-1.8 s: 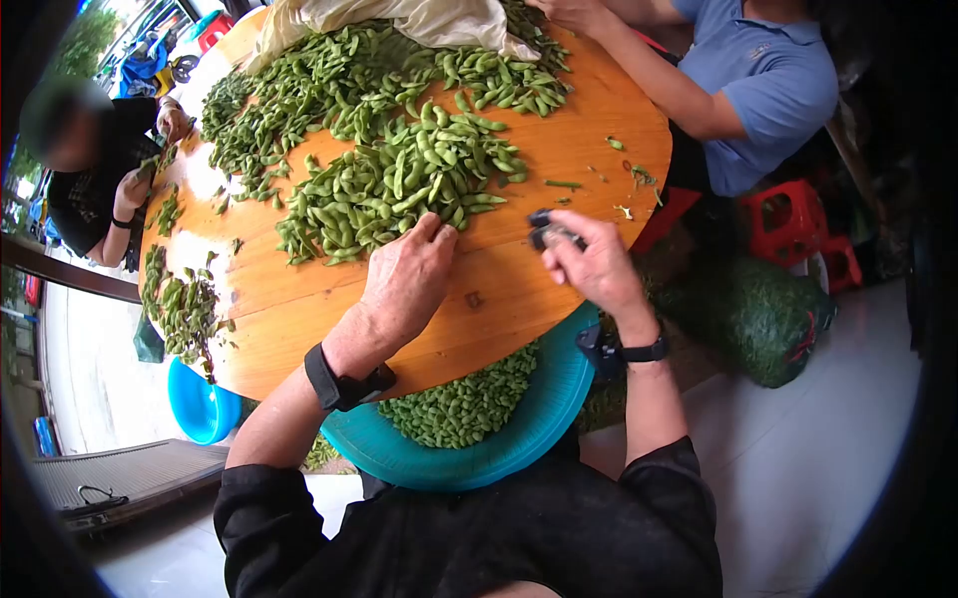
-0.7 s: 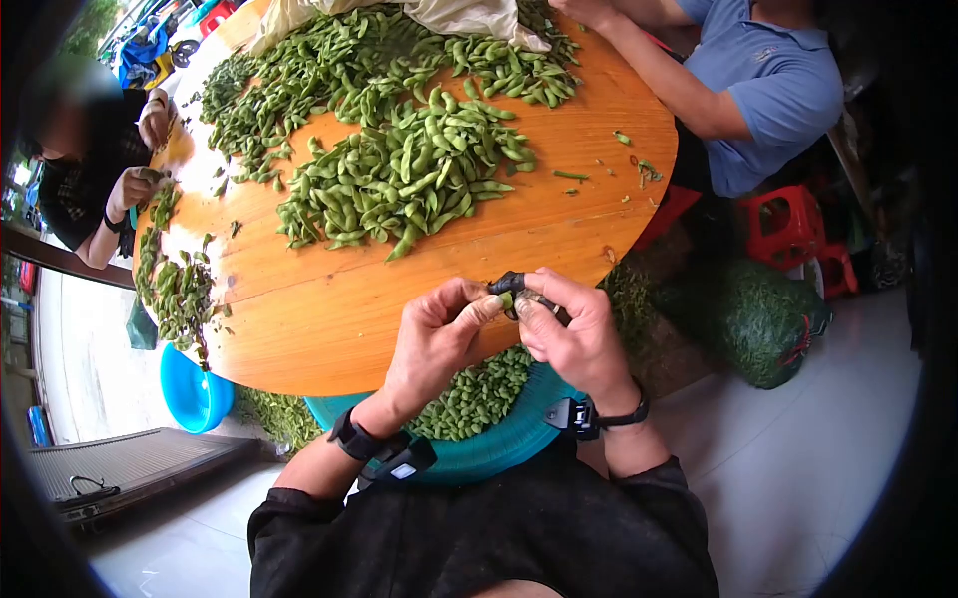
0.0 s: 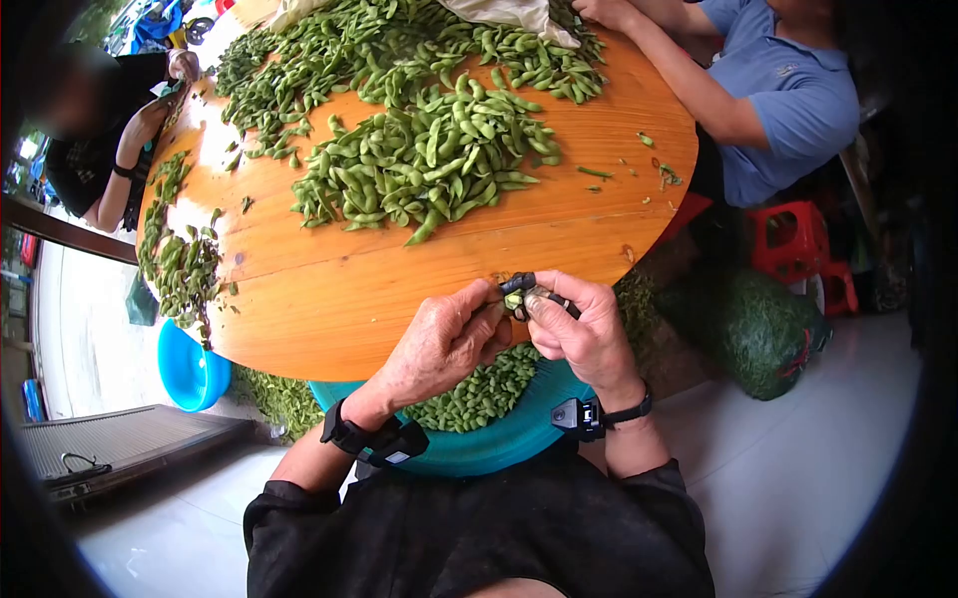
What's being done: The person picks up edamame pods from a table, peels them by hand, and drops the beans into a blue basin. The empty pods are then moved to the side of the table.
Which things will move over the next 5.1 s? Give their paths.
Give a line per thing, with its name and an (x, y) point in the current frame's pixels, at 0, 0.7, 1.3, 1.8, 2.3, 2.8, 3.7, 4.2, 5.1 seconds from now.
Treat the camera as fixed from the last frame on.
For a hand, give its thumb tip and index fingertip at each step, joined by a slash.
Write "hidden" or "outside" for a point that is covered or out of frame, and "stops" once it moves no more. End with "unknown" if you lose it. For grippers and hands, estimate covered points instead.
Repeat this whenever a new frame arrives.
small black peeling tool: (533, 290) (594, 294) (575, 286) (517, 297) (514, 310) (523, 308) (662, 310) (692, 303) (663, 316)
green edamame pod: (513, 300) (575, 301) hidden hidden hidden hidden hidden hidden hidden
green edamame pod: (425, 229) (425, 229) (459, 263) (491, 314) (490, 319) (494, 321) (627, 318) hidden hidden
bunch of green edamame pods: (486, 135) (486, 135) (486, 135) (486, 135) (486, 135) (486, 135) (486, 135) (492, 128) (459, 229)
left hand: (504, 310)/(500, 328) (500, 361)/(522, 356) (438, 272)/(438, 263) (481, 331)/(474, 329) (498, 330)/(488, 318) (482, 305)/(500, 336) (485, 413)/(515, 401) (539, 155)/(546, 103) (477, 265)/(503, 234)
right hand: (532, 303)/(512, 289) (592, 309)/(586, 296) (574, 304)/(561, 280) (517, 315)/(499, 296) (513, 317)/(506, 302) (514, 326)/(508, 310) (650, 320)/(649, 306) (690, 312)/(691, 291) (663, 322)/(663, 303)

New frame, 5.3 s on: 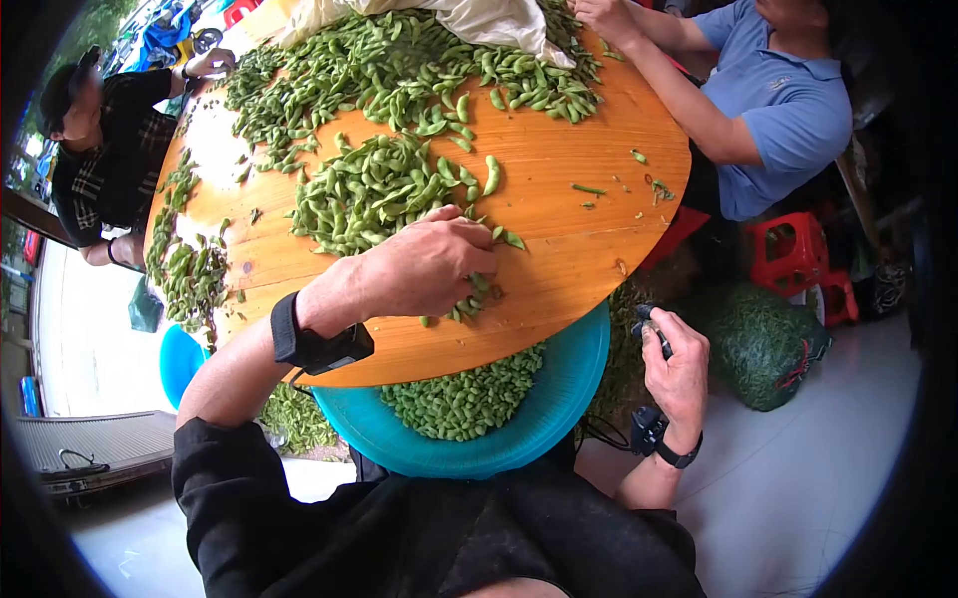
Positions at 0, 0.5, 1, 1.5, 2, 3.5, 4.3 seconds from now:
small black peeling tool: (650, 324) (526, 340) (501, 336) (511, 344) (514, 345) (536, 356) (619, 365)
green edamame pod: hidden (482, 314) (484, 332) (496, 347) (488, 340) (506, 360) hidden
left hand: (463, 292)/(486, 275) (464, 330)/(469, 307) (465, 356)/(465, 341) (485, 370)/(477, 341) (480, 344)/(495, 330) (494, 356)/(513, 358) (438, 314)/(427, 294)
right hand: (648, 330)/(648, 312) (521, 356)/(507, 334) (499, 351)/(478, 328) (507, 356)/(492, 352) (504, 358)/(501, 342) (522, 368)/(509, 353) (618, 369)/(615, 350)

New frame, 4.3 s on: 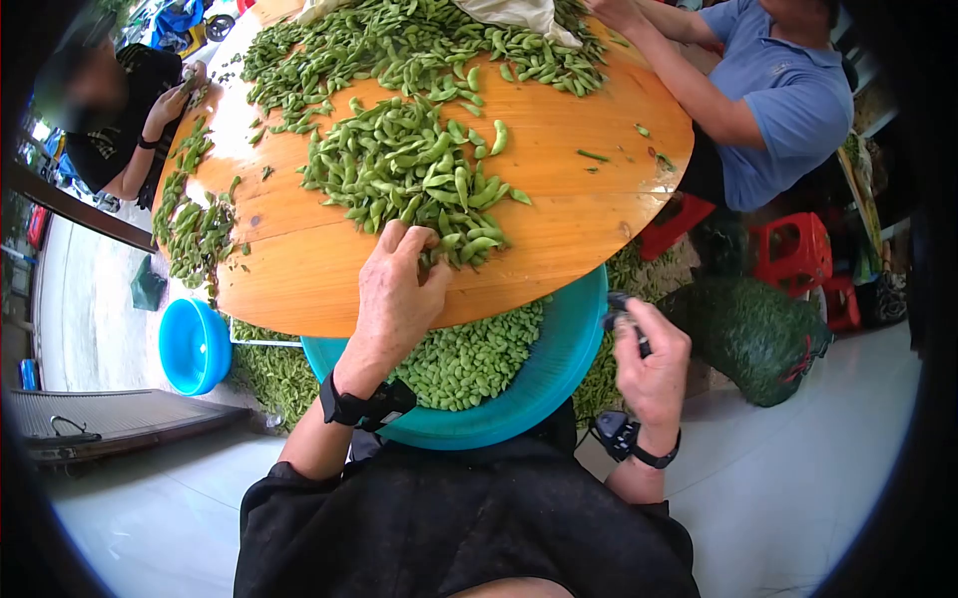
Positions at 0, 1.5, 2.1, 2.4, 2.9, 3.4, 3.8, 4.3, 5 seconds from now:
small black peeling tool: (626, 318) (526, 321) (515, 318) (515, 319) (669, 311) (556, 304) (540, 316) (533, 323) (513, 329)
green edamame pod: hidden (505, 327) (493, 318) (488, 320) (641, 307) hidden hidden hidden hidden
green edamame pod: hidden (479, 246) (479, 246) (479, 246) (479, 246) (523, 306) (520, 325) (510, 330) (492, 331)
left hand: (443, 262)/(433, 241) (513, 347)/(501, 336) (493, 323)/(499, 331) (482, 331)/(492, 326) (470, 287)/(476, 265) (510, 311)/(510, 311) (504, 333)/(504, 335) (513, 339)/(496, 329) (482, 338)/(503, 336)
right hand: (625, 323)/(621, 302) (521, 334)/(513, 318) (506, 331)/(510, 313) (510, 330)/(508, 313) (672, 317)/(673, 296) (548, 324)/(538, 299) (538, 331)/(523, 315) (527, 338)/(518, 326) (511, 341)/(510, 324)

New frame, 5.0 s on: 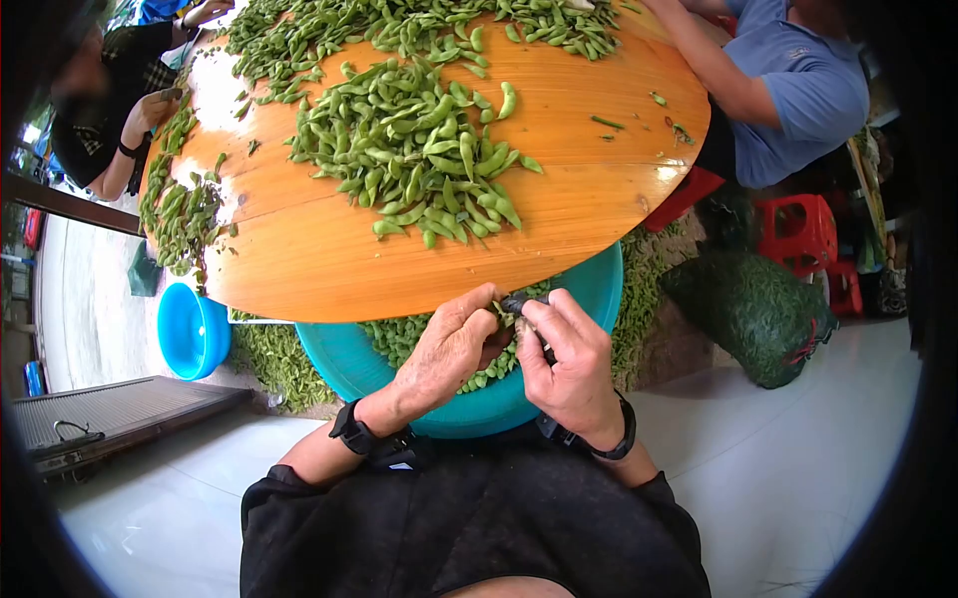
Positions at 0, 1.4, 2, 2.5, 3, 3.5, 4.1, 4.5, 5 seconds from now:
small black peeling tool: (527, 312) (636, 314) (646, 283) (552, 293) (553, 301) (554, 311) (548, 314) (537, 311) (593, 301)
green edamame pod: (503, 314) (596, 330) hidden hidden hidden hidden hidden hidden hidden
green edamame pod: hidden hidden (519, 206) (532, 294) (532, 307) (524, 299) (519, 314) (512, 322) (561, 320)
left hand: (492, 321)/(515, 319) (521, 358)/(547, 332) (498, 209)/(514, 192) (516, 302)/(506, 294) (532, 325)/(519, 327) (519, 303)/(518, 332) (505, 319)/(530, 309) (508, 324)/(531, 325) (511, 347)/(531, 345)
right hand: (524, 326)/(523, 308) (607, 325)/(609, 316) (639, 294)/(636, 268) (547, 309)/(532, 287) (550, 315)/(535, 303) (542, 318)/(541, 303) (539, 330)/(545, 309) (530, 326)/(533, 300) (575, 315)/(578, 302)

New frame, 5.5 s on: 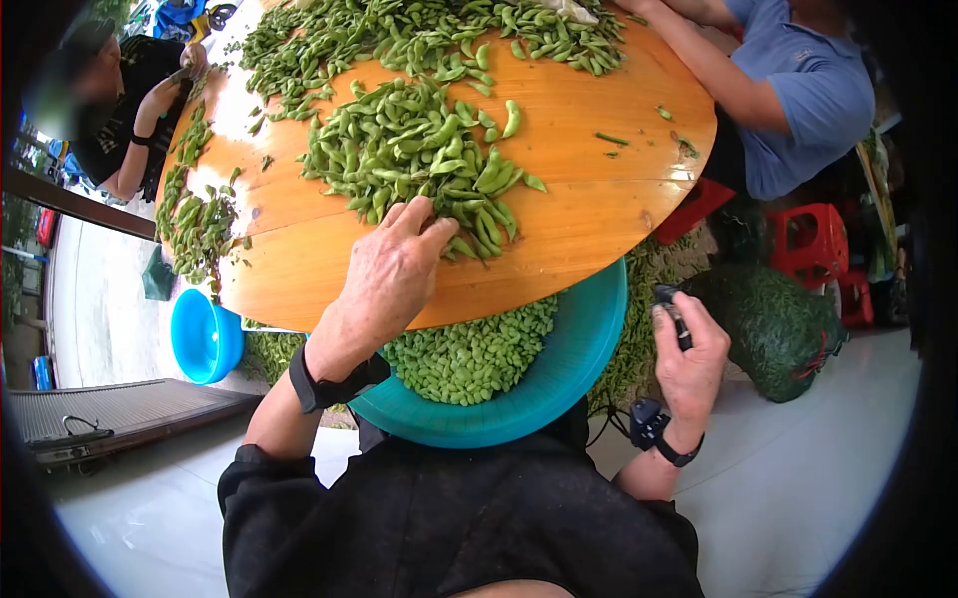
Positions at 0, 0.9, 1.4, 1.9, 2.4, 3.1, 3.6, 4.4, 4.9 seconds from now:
small black peeling tool: (672, 309) (549, 316) (544, 318) (533, 326) (714, 324) (606, 351) (552, 363) (533, 311) (536, 315)
green edamame pod: hidden (528, 319) (526, 319) (512, 325) (680, 315) hidden hidden hidden hidden
green edamame pod: hidden (441, 253) (441, 253) (441, 253) (441, 253) (490, 262) hidden hidden hidden
short green edamame pod: hidden (437, 266) (437, 266) (437, 266) hidden hidden (436, 267) (513, 318) (520, 329)
left hand: (433, 248)/(447, 225) (511, 322)/(508, 328) (519, 336)/(505, 332) (504, 334)/(517, 338) (425, 282)/(437, 261) (474, 267)/(483, 250) (425, 274)/(435, 256) (507, 326)/(494, 327) (508, 324)/(500, 337)
right hand: (659, 313)/(666, 295) (549, 328)/(529, 308) (540, 337)/(533, 318) (529, 337)/(528, 315) (708, 333)/(711, 311) (601, 354)/(594, 339) (550, 377)/(544, 363) (526, 332)/(512, 308) (537, 335)/(518, 318)

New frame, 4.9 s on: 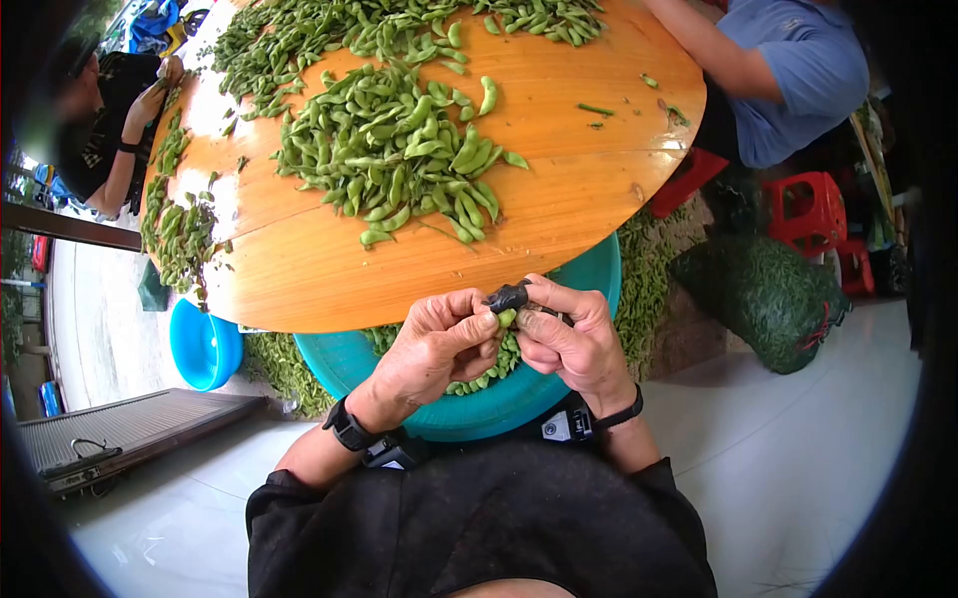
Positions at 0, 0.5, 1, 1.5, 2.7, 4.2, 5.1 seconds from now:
small black peeling tool: (522, 300) (541, 316) (633, 267) (752, 287) (518, 301) (536, 316) (535, 325)
short green edamame pod: (506, 317) (533, 327) (602, 300) hidden hidden hidden hidden
green edamame pod: (376, 236) (376, 236) (376, 236) (360, 227) (501, 309) (504, 322) (507, 330)
left hand: (494, 311)/(486, 326) (460, 360)/(457, 356) (435, 297)/(447, 272) (363, 239)/(365, 223) (490, 310)/(484, 323) (482, 326)/(497, 342) (467, 340)/(490, 323)
right hand: (525, 321)/(504, 304) (537, 332)/(535, 314) (611, 279)/(611, 261) (741, 278)/(751, 266) (508, 323)/(497, 300) (524, 328)/(519, 309) (509, 347)/(522, 316)

